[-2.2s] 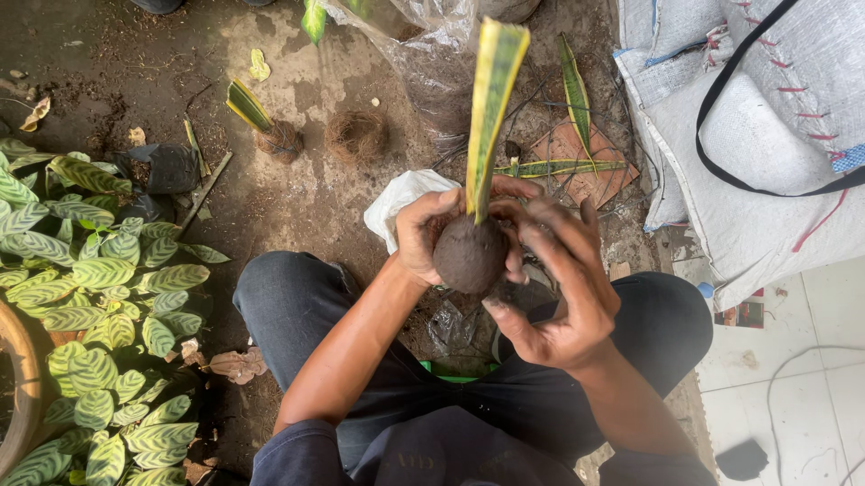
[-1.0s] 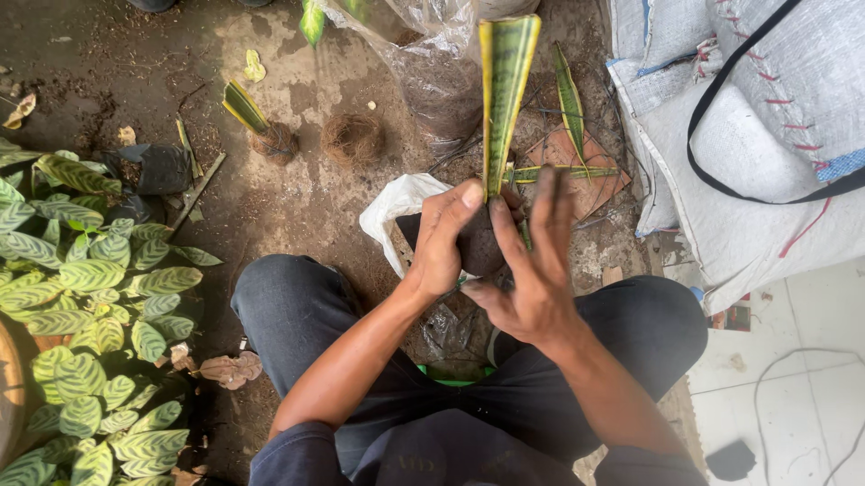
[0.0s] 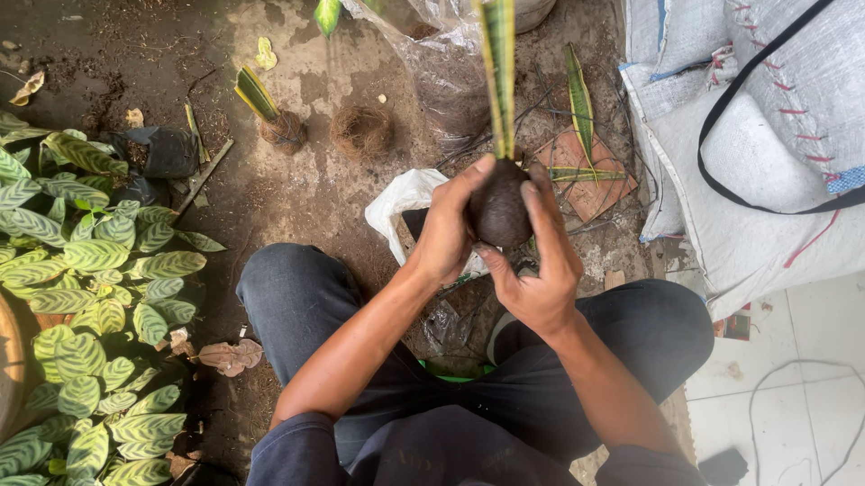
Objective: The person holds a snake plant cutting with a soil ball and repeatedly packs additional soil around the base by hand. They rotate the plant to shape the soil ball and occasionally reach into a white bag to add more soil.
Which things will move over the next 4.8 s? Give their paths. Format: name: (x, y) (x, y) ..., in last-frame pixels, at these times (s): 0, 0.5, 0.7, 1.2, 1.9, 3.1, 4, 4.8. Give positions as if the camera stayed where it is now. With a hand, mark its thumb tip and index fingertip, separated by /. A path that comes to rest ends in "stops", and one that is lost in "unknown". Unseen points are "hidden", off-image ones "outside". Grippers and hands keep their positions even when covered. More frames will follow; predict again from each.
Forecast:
left hand: (479, 162)/(513, 161) (471, 163)/(517, 154) (486, 181)/(517, 169) (487, 173)/(508, 163) (455, 172)/(503, 162) (437, 164)/(490, 149) (451, 176)/(491, 149) (466, 194)/(497, 148)
right hand: (480, 250)/(534, 189) (524, 277)/(603, 206) (546, 284)/(613, 199) (504, 282)/(568, 207) (492, 293)/(519, 209) (494, 279)/(538, 196) (498, 274)/(532, 191) (502, 269)/(523, 206)

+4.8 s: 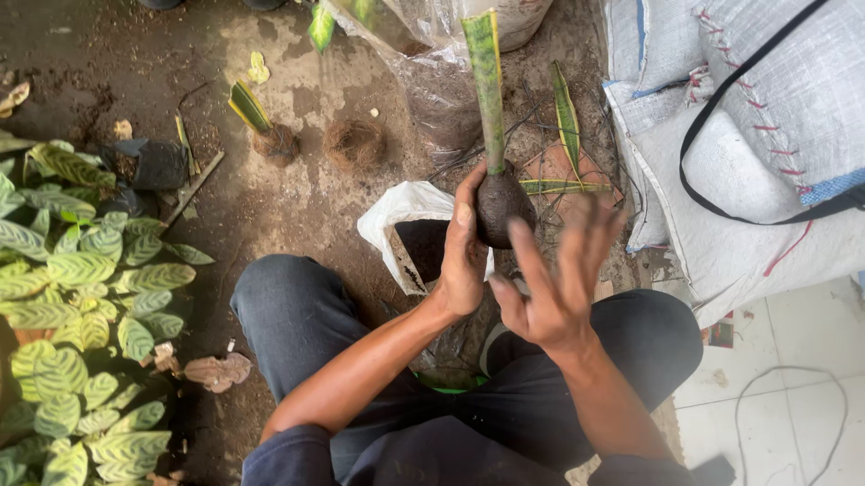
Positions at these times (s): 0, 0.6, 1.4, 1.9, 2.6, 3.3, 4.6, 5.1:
snake plant cutting with dark soil ball: (503, 205) (503, 206) (500, 212) (501, 209) (492, 204) (480, 201) (474, 209) (404, 178)
left hand: (460, 206)/(489, 161) (455, 200)/(485, 161) (456, 201)/(489, 168) (455, 195)/(488, 167) (451, 165)/(496, 164) (452, 181)/(476, 168) (446, 158)/(497, 170) (341, 132)/(405, 141)
right hand: (496, 279)/(515, 218) (559, 296)/(586, 219) (511, 277)/(553, 208) (512, 290)/(554, 216) (497, 305)/(540, 236) (479, 292)/(504, 216) (559, 215)/(566, 199) (487, 247)/(477, 242)

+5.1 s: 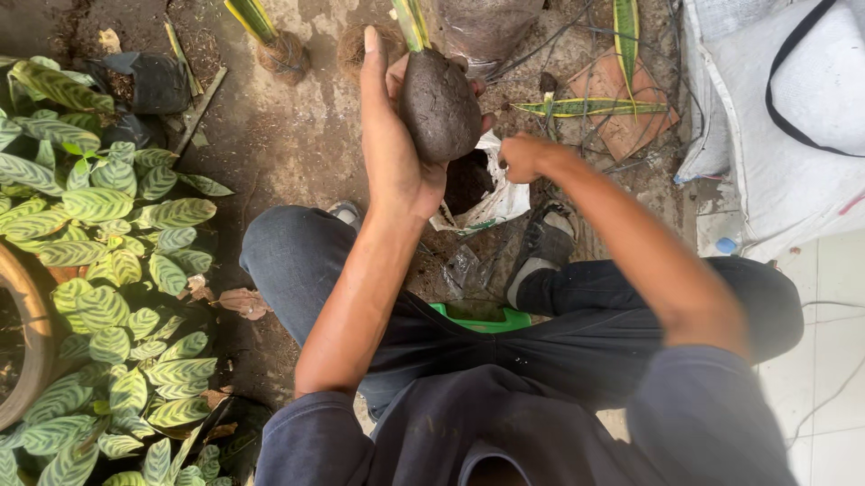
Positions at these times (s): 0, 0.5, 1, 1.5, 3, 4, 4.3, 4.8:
snake plant cutting with dark soil ball: (438, 103) (442, 116) (453, 118) (459, 121) (467, 121) stops
left hand: (364, 45)/(439, 54) (388, 60)/(441, 67) (409, 65)/(459, 72) (416, 70)/(468, 74) (429, 71)/(469, 72) (433, 75)/(462, 54) (433, 73)/(465, 63) (441, 71)/(474, 75)
right hand: (517, 175)/(505, 169) (472, 185)/(470, 162) (464, 178)/(464, 161) (470, 178)/(464, 161) (470, 161)/(470, 150) (476, 161)/(468, 156) (477, 160)/(468, 151) (462, 179)/(460, 167)

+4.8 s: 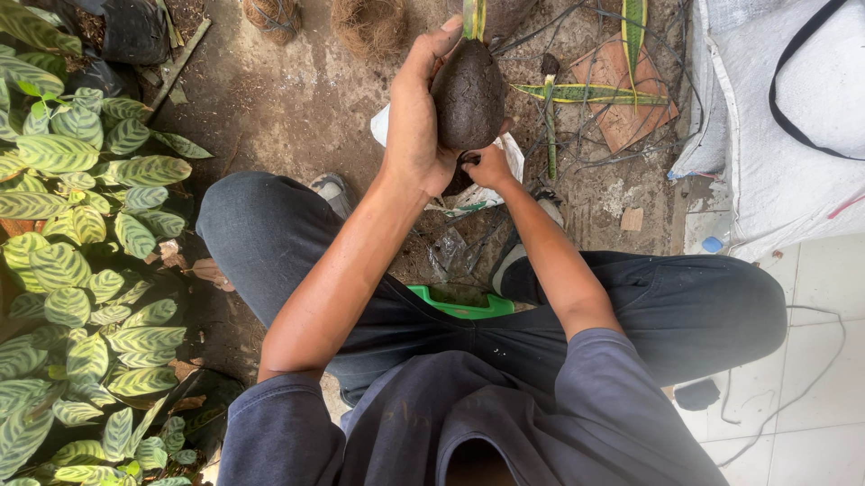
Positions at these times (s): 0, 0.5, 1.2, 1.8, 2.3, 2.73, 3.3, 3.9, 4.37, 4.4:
snake plant cutting with dark soil ball: (469, 93) (474, 95) (481, 98) (481, 98) (483, 98) (479, 95) (480, 96) (481, 95) (483, 106) (484, 107)
left hand: (441, 34)/(475, 44) (445, 37)/(478, 39) (453, 44)/(485, 48) (451, 46)/(481, 34) (457, 41)/(488, 47) (452, 41)/(489, 50) (459, 35)/(494, 56) (455, 41)/(488, 53) (450, 34)/(510, 54) (449, 36)/(509, 54)
right hand: (455, 161)/(454, 149) (452, 155)/(457, 133) (445, 163)/(448, 130) (472, 135)/(478, 119) (458, 159)/(454, 131) (470, 145)/(464, 132) (464, 157)/(476, 124) (464, 152)/(483, 117) (467, 155)/(464, 132) (471, 154)/(468, 130)

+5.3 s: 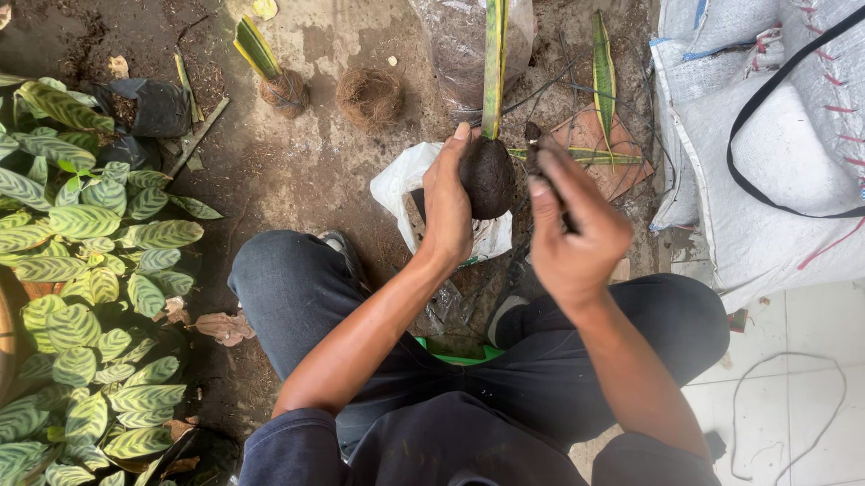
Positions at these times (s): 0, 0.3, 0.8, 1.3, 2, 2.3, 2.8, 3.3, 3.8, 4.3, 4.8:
snake plant cutting with dark soil ball: (487, 174) (494, 169) (495, 175) (500, 180) (510, 200) (508, 205) (511, 201) (511, 204) (513, 209) (512, 217) (507, 218)
left hand: (456, 132)/(485, 130) (481, 138)/(499, 138) (508, 165)/(505, 134) (508, 182)/(515, 136) (517, 193)/(525, 158) (517, 189)/(525, 165) (530, 210)/(533, 164) (528, 209)/(533, 166) (520, 196)/(529, 166) (521, 206)/(535, 180) (517, 214)/(537, 184)
right hand: (533, 181)/(546, 153) (498, 207)/(506, 166) (559, 236)/(554, 160) (566, 211)/(584, 148) (558, 224)/(548, 178) (560, 225)/(554, 176) (569, 228)/(562, 176) (574, 244)/(569, 171) (548, 262)/(556, 174) (550, 272)/(555, 182) (557, 280)/(563, 186)

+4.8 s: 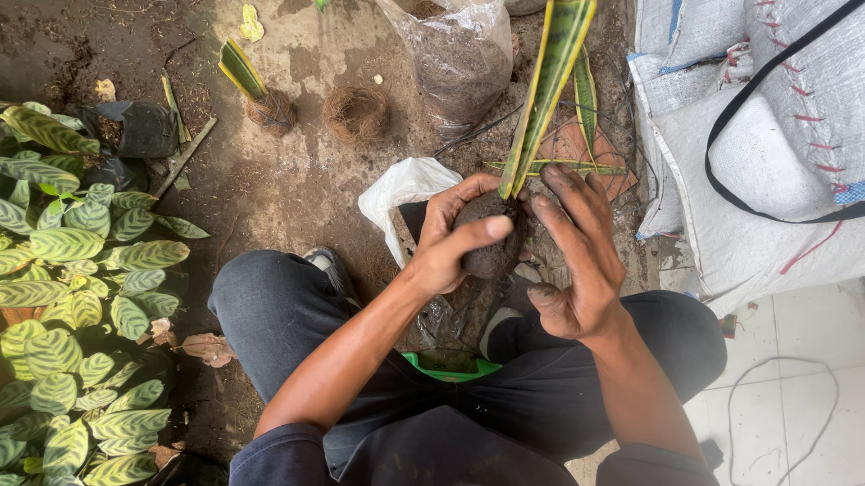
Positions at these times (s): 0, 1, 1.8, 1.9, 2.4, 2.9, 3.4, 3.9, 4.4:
snake plant cutting with dark soil ball: (491, 231) (488, 238) (488, 220) (478, 218) (485, 218) (486, 217) (481, 220) (483, 227) (479, 231)
left hand: (501, 227)/(520, 197) (482, 198)/(506, 188) (452, 184)/(495, 178) (443, 183)/(492, 177) (453, 187)/(488, 177) (454, 184)/(486, 176) (450, 173)/(490, 181) (458, 185)/(499, 188) (459, 190)/(507, 198)
right hand: (540, 292)/(544, 198) (493, 289)/(536, 200) (498, 303)/(541, 213) (486, 296)/(508, 202) (477, 296)/(519, 210) (491, 303)/(532, 210) (518, 316)/(562, 208) (498, 303)/(538, 205) (500, 306)/(527, 210)

